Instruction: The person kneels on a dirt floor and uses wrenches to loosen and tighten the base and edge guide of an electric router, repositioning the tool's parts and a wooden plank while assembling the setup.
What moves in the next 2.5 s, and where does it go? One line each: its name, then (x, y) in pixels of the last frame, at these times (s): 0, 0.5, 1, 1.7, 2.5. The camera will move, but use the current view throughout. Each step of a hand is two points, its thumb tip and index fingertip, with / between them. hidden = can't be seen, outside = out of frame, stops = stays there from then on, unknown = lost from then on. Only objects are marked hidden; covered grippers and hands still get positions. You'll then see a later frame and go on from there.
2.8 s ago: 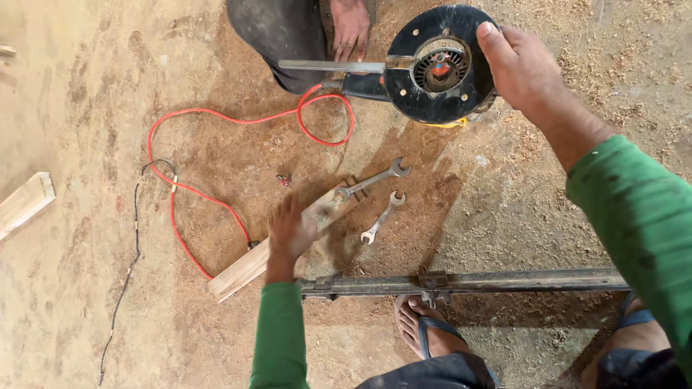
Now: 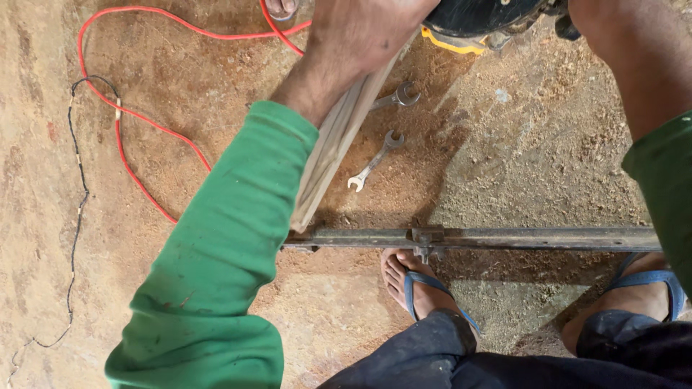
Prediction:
long wooden plank: hidden (270, 145) (235, 183) stops
large open-ended wrench: (384, 102) (384, 102) (351, 97) (370, 61) (420, 59)

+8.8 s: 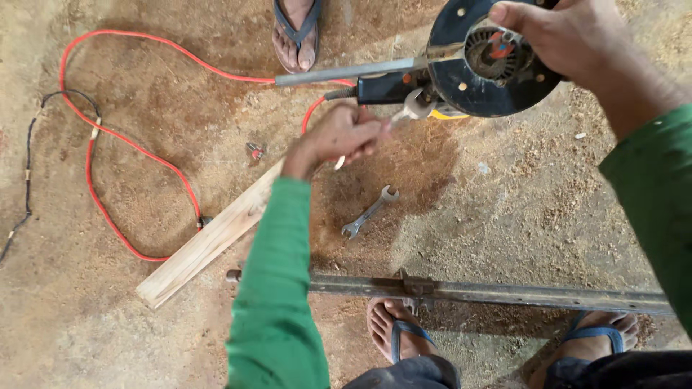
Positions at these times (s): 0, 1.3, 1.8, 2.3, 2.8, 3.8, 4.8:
black and yellow electric router: (492, 56) hidden (483, 55) (486, 53) (489, 51) (477, 54) (486, 59)
large open-ended wrench: (384, 128) (387, 126) (415, 152) (429, 141) (392, 123) (423, 143) (403, 128)
left hand: (385, 129)/(383, 143) (388, 131)/(383, 147) (417, 160)/(424, 159) (427, 145)/(437, 146) (392, 128)/(401, 134) (429, 147)/(434, 138) (402, 125)/(406, 121)

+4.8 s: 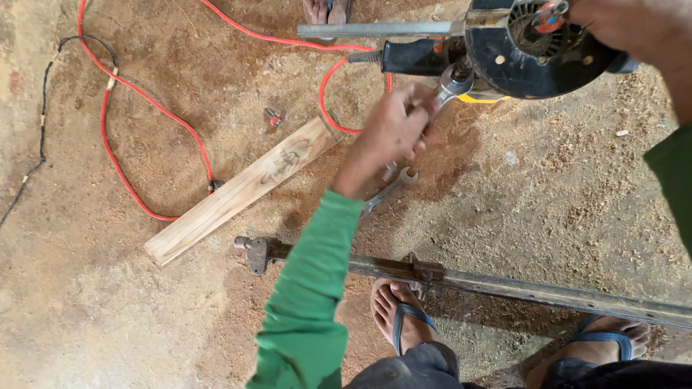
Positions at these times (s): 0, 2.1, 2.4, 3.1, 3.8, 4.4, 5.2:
black and yellow electric router: (532, 41) hidden hidden (527, 45) (505, 93) (539, 110) (539, 110)
long wooden plank: (243, 189) (243, 189) (243, 189) (243, 189) (252, 203) (213, 245) (225, 227)
large open-ended wrench: (429, 110) (417, 112) (412, 97) (344, 181) (352, 210) stops
left hand: (433, 105)/(436, 101) (399, 132)/(400, 116) (383, 119)/(393, 89) (341, 185)/(324, 175) (263, 201)/(247, 164) (232, 240)/(215, 196) (236, 233)/(221, 195)

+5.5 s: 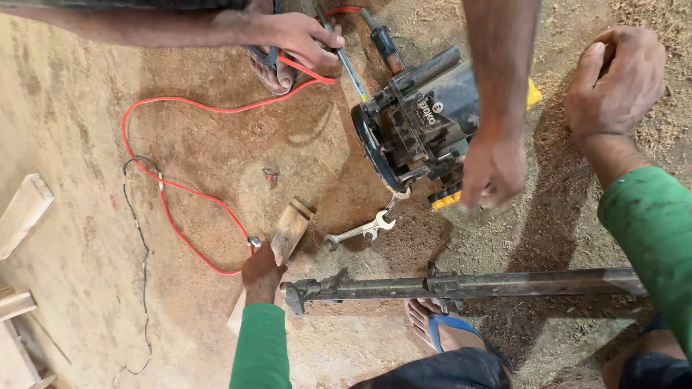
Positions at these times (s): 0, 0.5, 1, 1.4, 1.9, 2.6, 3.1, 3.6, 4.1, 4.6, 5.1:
black and yellow electric router: (430, 119) (430, 119) (430, 119) (430, 119) (430, 119) (426, 133) (436, 126) (393, 156) (432, 145) (494, 128) (416, 85)
left hand: (286, 268)/(264, 245) (285, 265)/(261, 241) (288, 265)/(263, 242) (289, 265)/(262, 240) (287, 263)/(266, 246) (361, 190)/(361, 191) (409, 188)/(402, 181) (379, 174)/(358, 158) (508, 181)/(504, 148) (547, 234)/(571, 216) (293, 227)/(262, 209)
right hand: (604, 57)/(604, 54) (597, 56)/(598, 51) (599, 51)/(596, 48) (600, 50)/(599, 47) (577, 72)/(580, 45) (478, 136)/(476, 148) (455, 162)/(472, 158) (453, 144)/(437, 149) (586, 80)/(565, 117) (611, 80)/(573, 95) (524, 54)/(510, 61)

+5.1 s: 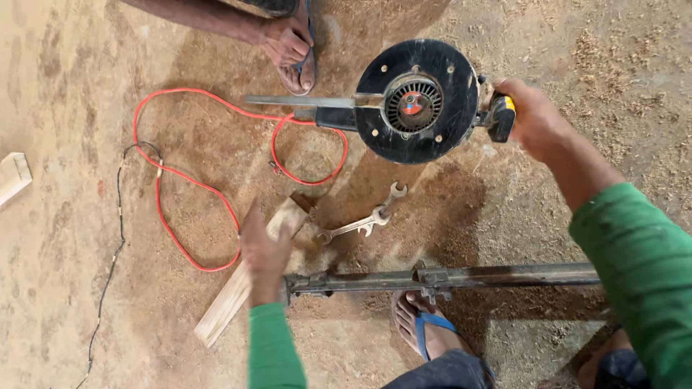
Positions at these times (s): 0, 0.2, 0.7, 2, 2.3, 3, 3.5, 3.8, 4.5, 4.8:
black and yellow electric router: (417, 103) (417, 103) (417, 96) (428, 102) (430, 102) (435, 100) (434, 102) (436, 97) (429, 99) (430, 100)
long wooden plank: (252, 270) (254, 270) (231, 224) (360, 193) (362, 199) (362, 194) (362, 198) (361, 196) stops
left hand: (289, 222)/(262, 200) (273, 267)/(249, 239) (258, 234)/(208, 206) (387, 120)/(348, 78) (396, 132)/(357, 83) (388, 124)/(347, 80) (394, 124)/(351, 80) (393, 125)/(351, 82) (389, 129)/(349, 76) (389, 130)/(348, 77)
right hand: (505, 86)/(494, 91) (514, 62)/(512, 57) (418, 110)/(421, 85) (469, 74)/(458, 75) (471, 80)/(466, 69) (502, 81)/(483, 76) (494, 79)/(474, 73) (503, 80)/(492, 80) (465, 102)/(475, 92) (468, 104)/(478, 95)

